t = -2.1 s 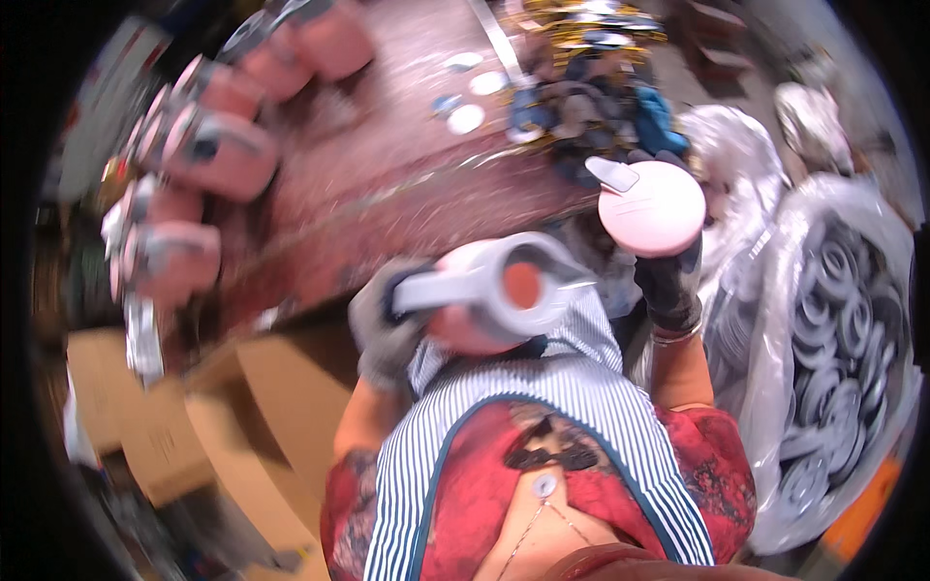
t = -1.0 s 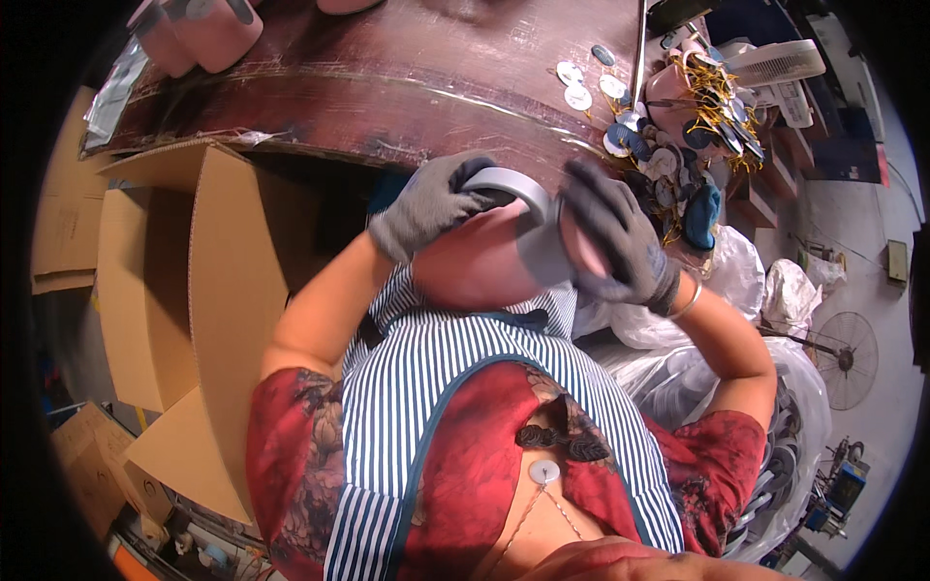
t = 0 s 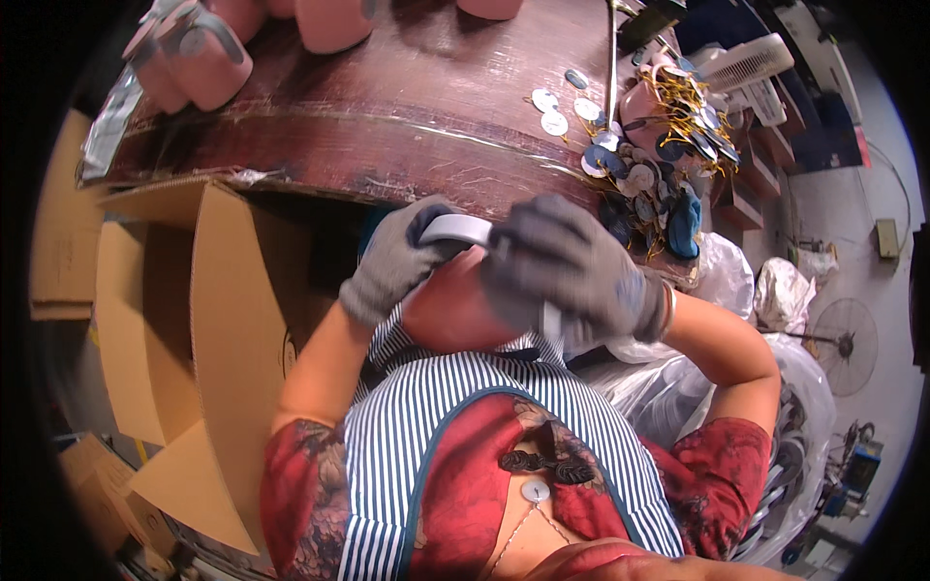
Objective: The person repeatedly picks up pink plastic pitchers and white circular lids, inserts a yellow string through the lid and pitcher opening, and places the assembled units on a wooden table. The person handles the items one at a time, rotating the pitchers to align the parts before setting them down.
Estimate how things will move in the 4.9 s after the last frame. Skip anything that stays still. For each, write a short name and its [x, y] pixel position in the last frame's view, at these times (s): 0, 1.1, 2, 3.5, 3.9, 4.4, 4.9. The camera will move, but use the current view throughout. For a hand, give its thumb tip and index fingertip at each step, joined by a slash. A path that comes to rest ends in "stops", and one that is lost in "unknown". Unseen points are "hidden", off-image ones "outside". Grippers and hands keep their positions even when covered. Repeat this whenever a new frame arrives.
pink pitcher with gray handle: [465, 298] [469, 253] [472, 234] [463, 227] [461, 220] [461, 220] [408, 228]
round pink lid: [530, 276] [443, 161] [447, 164] [440, 159] [446, 156] [446, 156] [366, 172]
round tag with yellow string: [554, 123] [545, 252] [531, 242] [490, 255] [502, 207] [414, 207] [333, 222]
left hand: [467, 251]/[467, 226] [458, 257]/[468, 212] [441, 241]/[439, 221] [424, 224]/[430, 220] [351, 183]/[382, 181] [412, 216]/[434, 157] [322, 205]/[342, 189]
right hand: [540, 317]/[504, 268] [545, 236]/[536, 215] [532, 239]/[512, 192] [503, 250]/[493, 222] [523, 199]/[517, 167] [480, 187]/[491, 100] [416, 274]/[406, 198]

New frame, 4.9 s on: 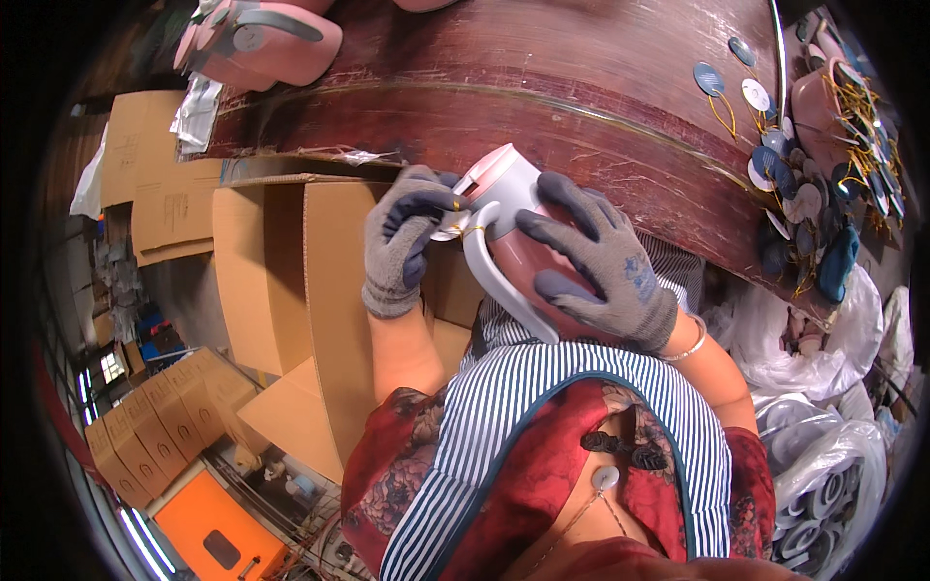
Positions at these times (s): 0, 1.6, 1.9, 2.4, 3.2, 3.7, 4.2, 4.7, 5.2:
pink pitcher with gray handle: [535, 250] [610, 286] [578, 263] [535, 250] [603, 266] [628, 287] [612, 290] [374, 86] [327, 22]
round pink lid: [487, 170] [593, 188] hidden hidden hidden hidden hidden [265, 49] hidden
round tag with yellow string: [452, 224] hidden [599, 306] [490, 249] [560, 302] [594, 404] [595, 302] hidden hidden
gray round pitcher base: hidden [820, 514] [783, 370] [688, 308] [727, 365] [747, 349] [730, 378] hidden hidden
left hand: [432, 224]/[455, 200] [605, 228]/[646, 197] [542, 194]/[575, 158] [449, 216]/[447, 192] [488, 197]/[496, 183] [467, 236]/[469, 203] [496, 180]/[487, 161] [351, 67]/[366, 36] unknown
right hand: [539, 307]/[534, 213] [835, 530]/[838, 545] [807, 413]/[835, 392] [659, 324]/[699, 296] [666, 436]/[732, 344] [727, 421]/[754, 302] [673, 435]/[754, 330] [712, 252]/[667, 232] [712, 287]/[685, 251]

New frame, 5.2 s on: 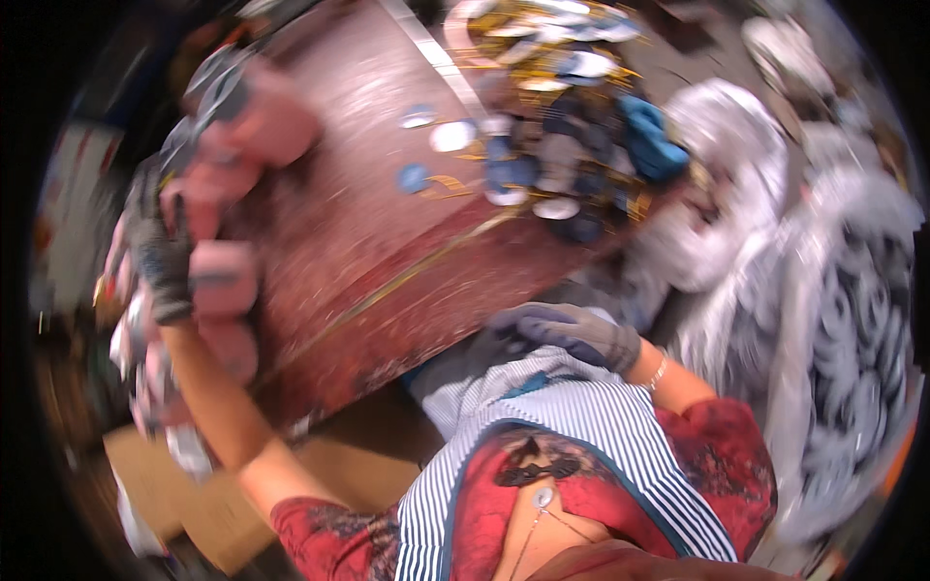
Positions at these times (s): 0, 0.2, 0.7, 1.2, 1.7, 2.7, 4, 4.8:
pink pitcher with gray handle: [218, 164] [220, 170] [318, 267] [473, 370] [490, 421] [454, 403] [457, 415] [470, 410]
round pink lid: hidden hidden hidden [707, 253] [548, 437] [527, 346] [403, 358] [422, 334]
round tag with yellow string: [413, 179] [413, 179] [413, 179] [413, 179] [413, 179] [413, 179] [495, 287] [490, 359]
left hand: [176, 194]/[161, 161] [201, 131]/[187, 104] [260, 317]/[215, 296] [383, 403]/[359, 380] [443, 425]/[426, 405] [463, 409]/[443, 398] [445, 453]/[429, 406] [460, 394]/[436, 374]
right hand: [533, 333]/[503, 322] [677, 250]/[650, 219] [674, 197]/[694, 192] [701, 299]/[726, 235] [567, 463]/[512, 414] [536, 362]/[495, 327] [521, 309]/[495, 292] [506, 366]/[495, 344]

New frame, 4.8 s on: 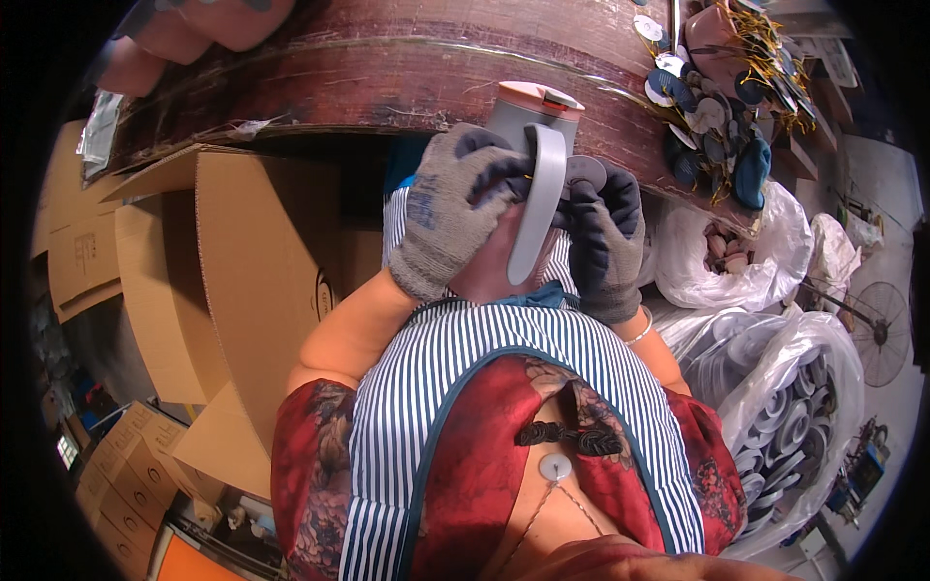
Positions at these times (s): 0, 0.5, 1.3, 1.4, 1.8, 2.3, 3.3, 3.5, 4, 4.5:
pink pitcher with gray handle: [516, 211] [510, 180] [507, 201] [520, 200] [517, 208] [451, 201] [454, 164] [371, 133] [387, 146] [440, 164]
round pink lid: [541, 99] [538, 73] [505, 84] [518, 84] [527, 93] hidden hidden hidden hidden hidden
round tag with yellow string: [584, 174] [563, 127] [521, 144] [516, 146] [500, 154] [388, 152] [376, 135] [371, 138] [356, 146] [340, 154]
gray round pitcher base: hidden hidden [794, 405] [794, 405] [769, 409] [637, 235] [620, 225] [532, 199] [515, 191] [593, 170]
left hand: [509, 189]/[510, 147] [484, 122]/[518, 72] [427, 86]/[431, 19] [467, 129]/[493, 80] [516, 128]/[539, 97] [369, 118]/[372, 83] [349, 122]/[343, 128] [256, 155]/[266, 144] [281, 175]/[278, 163] [307, 146]/[321, 153]
right hand: [586, 195]/[587, 169] [582, 149]/[602, 99] [474, 125]/[473, 108] [508, 132]/[495, 109] [782, 370]/[793, 389] [618, 251]/[645, 229] [597, 224]/[621, 189] [537, 245]/[548, 205] [497, 244]/[475, 205] [575, 253]/[593, 128]

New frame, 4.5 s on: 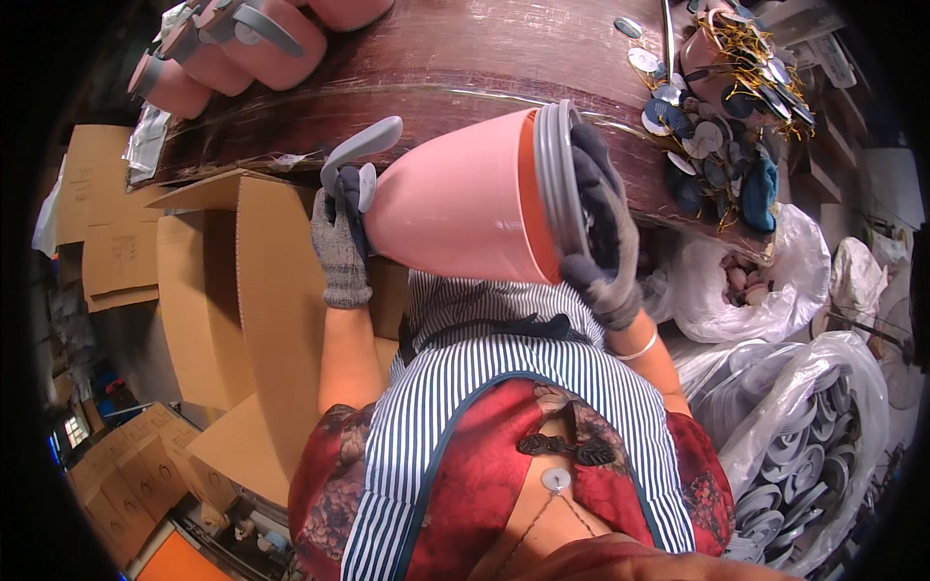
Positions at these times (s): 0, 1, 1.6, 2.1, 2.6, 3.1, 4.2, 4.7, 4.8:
pink pitcher with gray handle: [458, 200] [479, 205] [464, 101] [301, 106] [209, 90] [203, 96] stops
round pink lid: hidden hidden hidden hidden [146, 55] [153, 85] stops
round tag with yellow string: [366, 186] [420, 204] [375, 99] [270, 113] hidden hidden hidden hidden hidden
gray round pitcher base: [559, 189] [616, 209] [615, 110] hidden hidden hidden hidden hidden hidden
pink pitcher with gray handle: outside outside outside outside outside outside [588, 61] [450, 73] [453, 78]
left hand: [338, 177]/[351, 185] [388, 175]/[358, 140] [365, 91]/[320, 55] [256, 96]/[262, 54] [187, 91]/[202, 50] outside [569, 21]/outside [369, 71]/[361, 40] [380, 73]/[374, 49]
right hand: [554, 268]/[569, 155] [646, 187]/[568, 153] [639, 141]/[580, 103] [569, 144]/[540, 125] [576, 168]/[542, 157] [612, 168]/[581, 157] [731, 289]/[739, 287] [727, 270]/[733, 275] [747, 279]/[765, 293]

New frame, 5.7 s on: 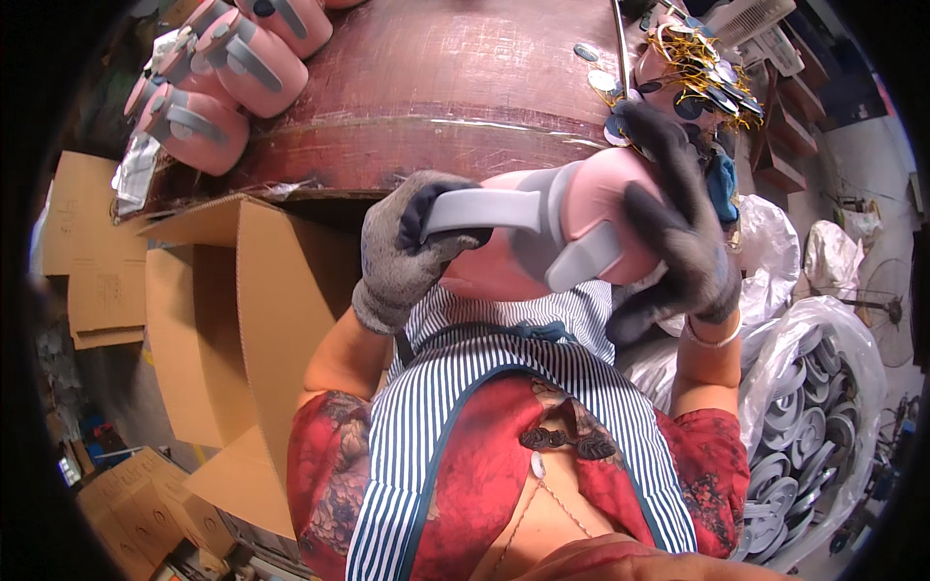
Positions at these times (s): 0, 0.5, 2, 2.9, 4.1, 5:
pink pitcher with gray handle: [516, 240] [503, 229] [479, 234] [485, 247] [479, 211] [479, 211]
round pink lid: [613, 218] [582, 205] [520, 151] [478, 153] [483, 132] hidden
round tag with yellow string: [586, 52] [586, 52] [586, 54] [539, 210] [530, 179] hidden
left hand: [484, 236]/[466, 187] [492, 234]/[477, 194] [456, 189]/[453, 175] [463, 232]/[461, 193] [425, 174]/[448, 134] [494, 191]/[512, 129]
right hand: [596, 311]/[601, 172] [559, 293]/[573, 152] [540, 53]/[553, 54] [542, 217]/[542, 194] [530, 168]/[521, 114] [500, 159]/[485, 116]

